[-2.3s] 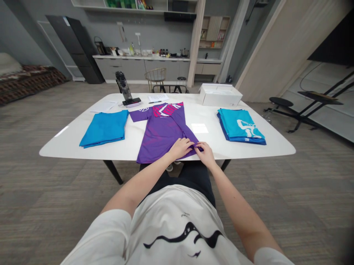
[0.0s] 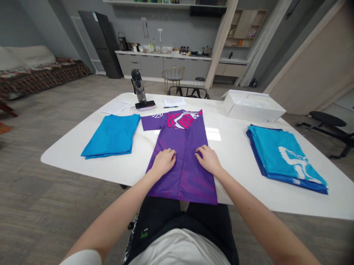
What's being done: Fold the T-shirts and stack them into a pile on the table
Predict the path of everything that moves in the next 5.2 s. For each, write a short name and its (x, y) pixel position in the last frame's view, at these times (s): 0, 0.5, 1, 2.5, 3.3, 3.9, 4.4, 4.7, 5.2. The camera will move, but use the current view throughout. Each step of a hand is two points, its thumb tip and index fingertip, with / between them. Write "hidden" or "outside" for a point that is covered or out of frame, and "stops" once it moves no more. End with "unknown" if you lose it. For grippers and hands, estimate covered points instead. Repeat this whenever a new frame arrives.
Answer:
dark purple T-shirt: (184, 151) (179, 151) (178, 145) (184, 148) (189, 148) (188, 150) (187, 155) (187, 155) (189, 150)
left hand: (174, 156)/(175, 156) (157, 123)/(158, 123) (149, 115)/(149, 115) (181, 114)/(182, 113) (181, 110)/(181, 111) (187, 122)/(189, 121) (181, 138)/(182, 136) (176, 146)/(175, 144) (169, 159)/(167, 159)
right hand: (196, 153)/(196, 153) (173, 122)/(172, 123) (166, 112)/(166, 112) (191, 118)/(195, 121) (202, 117)/(202, 117) (195, 121)/(196, 119) (189, 135)/(187, 132) (184, 143)/(183, 141) (180, 153)/(177, 152)

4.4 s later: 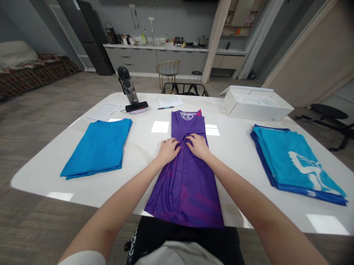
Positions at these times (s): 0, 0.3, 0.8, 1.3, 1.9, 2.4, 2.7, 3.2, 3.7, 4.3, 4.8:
dark purple T-shirt: (186, 166) (187, 167) (188, 163) (190, 169) (191, 174) (191, 175) (191, 178) (192, 177) (194, 172) (194, 159) (190, 141)
left hand: (179, 146)/(180, 143) (173, 157)/(172, 154) (166, 174)/(163, 173) (174, 186)/(168, 182) (193, 211)/(188, 212) (168, 206)/(182, 210) (164, 211)/(181, 215) (173, 223)/(179, 224) (179, 222)/(182, 221) (181, 203)/(180, 202) (179, 142)/(175, 144)
right hand: (188, 142)/(186, 138) (183, 153)/(181, 150) (178, 166)/(175, 163) (177, 168)/(172, 165) (194, 177)/(187, 174) (195, 207)/(189, 202) (196, 219)/(189, 213) (204, 229)/(197, 221) (223, 210)/(214, 210) (220, 200)/(220, 202) (201, 142)/(205, 148)

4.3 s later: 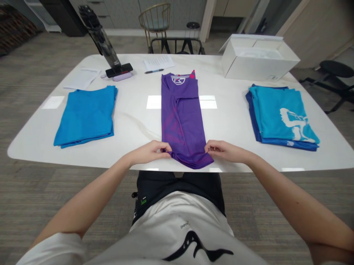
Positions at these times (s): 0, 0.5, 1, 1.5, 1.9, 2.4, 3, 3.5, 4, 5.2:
dark purple T-shirt: (183, 118) (181, 105) (180, 95) (179, 94) (180, 96) (181, 99) (181, 96) (180, 92) stops
left hand: (171, 156)/(171, 157) (170, 106)/(166, 110) (168, 84)/(169, 86) (169, 69)/(169, 70) (167, 70)/(168, 71) (179, 80)/(178, 76) (180, 88)/(181, 84) (176, 96)/(178, 92) (181, 103)/(178, 96) (160, 112)/(164, 111)
right hand: (207, 152)/(207, 155) (193, 105)/(197, 112) (197, 91)/(199, 95) (194, 74)/(196, 77) (192, 72)/(194, 75) (181, 78)/(182, 75) (181, 86)/(182, 83) (188, 92)/(189, 87) (185, 102)/(188, 95) (200, 111)/(198, 112)

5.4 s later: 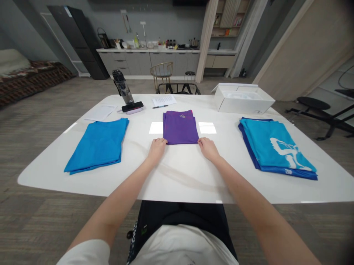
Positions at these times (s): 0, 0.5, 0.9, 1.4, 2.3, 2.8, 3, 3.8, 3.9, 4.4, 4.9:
dark purple T-shirt: (180, 128) (184, 152) (185, 154) (185, 154) (237, 162) (300, 169) (312, 167) (286, 145) (287, 146) (278, 145) (278, 145)
left hand: (164, 144)/(167, 144) (165, 176)/(167, 180) (170, 139)/(168, 136) (172, 134)/(168, 133) (227, 133)/(230, 133) (266, 134)/(269, 133) (274, 134)/(278, 133) (252, 119)/(251, 114) (258, 124)/(260, 117) (254, 139)/(253, 133) (200, 140)/(203, 139)
right hand: (199, 142)/(198, 143) (209, 176)/(208, 180) (198, 142)/(200, 138) (194, 134)/(195, 132) (262, 149)/(257, 145) (326, 147)/(318, 142) (334, 147)/(327, 141) (287, 122)/(289, 120) (279, 124)/(284, 120) (265, 136)/(267, 130) (211, 140)/(209, 137)

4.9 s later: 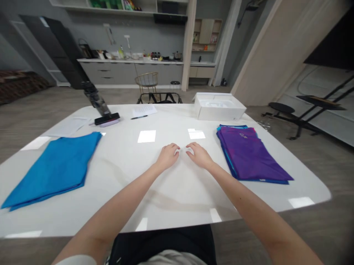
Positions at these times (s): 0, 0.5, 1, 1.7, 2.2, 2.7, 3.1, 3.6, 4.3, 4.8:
blue T-shirt with white lettering and star badge: (56, 168) (56, 168) (54, 165) (105, 146) (163, 146) (171, 151) (178, 157) (178, 158) (168, 158) (161, 161)
left hand: (177, 151)/(180, 149) (89, 164)/(89, 157) (72, 157)/(72, 153) (141, 144)/(145, 144) (184, 152)/(184, 156) (178, 141)/(174, 135) (186, 147)/(188, 145) (168, 134)/(172, 136) (145, 138)/(145, 133) (155, 140)/(156, 137)
right hand: (188, 151)/(186, 147) (117, 169)/(116, 169) (143, 154)/(145, 155) (176, 144)/(178, 147) (184, 143)/(184, 141) (180, 163)/(178, 163) (179, 145)/(183, 149) (180, 145)/(180, 141) (176, 153)/(175, 149) (164, 156)/(164, 157)

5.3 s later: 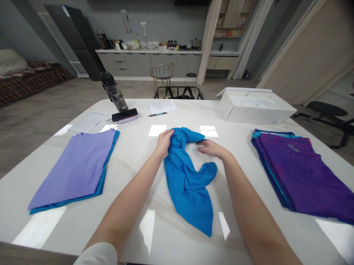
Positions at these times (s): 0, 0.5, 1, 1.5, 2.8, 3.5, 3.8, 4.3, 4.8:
blue T-shirt with white lettering and star badge: (187, 175) (184, 173) (185, 175) (182, 163) (190, 155) (189, 153) (187, 153) (188, 163) (189, 170)
left hand: (174, 130)/(175, 133) (174, 140)/(174, 139) (174, 142)/(172, 142) (132, 131)/(125, 126) (168, 144)/(157, 133) (168, 147)/(153, 136) (165, 147)/(154, 139) (164, 162)/(169, 141) (170, 143)/(169, 136)
right hand: (196, 148)/(197, 144) (188, 149)/(187, 143) (179, 142)/(182, 146) (199, 142)/(201, 145) (234, 150)/(236, 150) (209, 130)/(214, 128) (191, 136)/(194, 129) (190, 156)/(191, 144) (202, 136)/(202, 137)

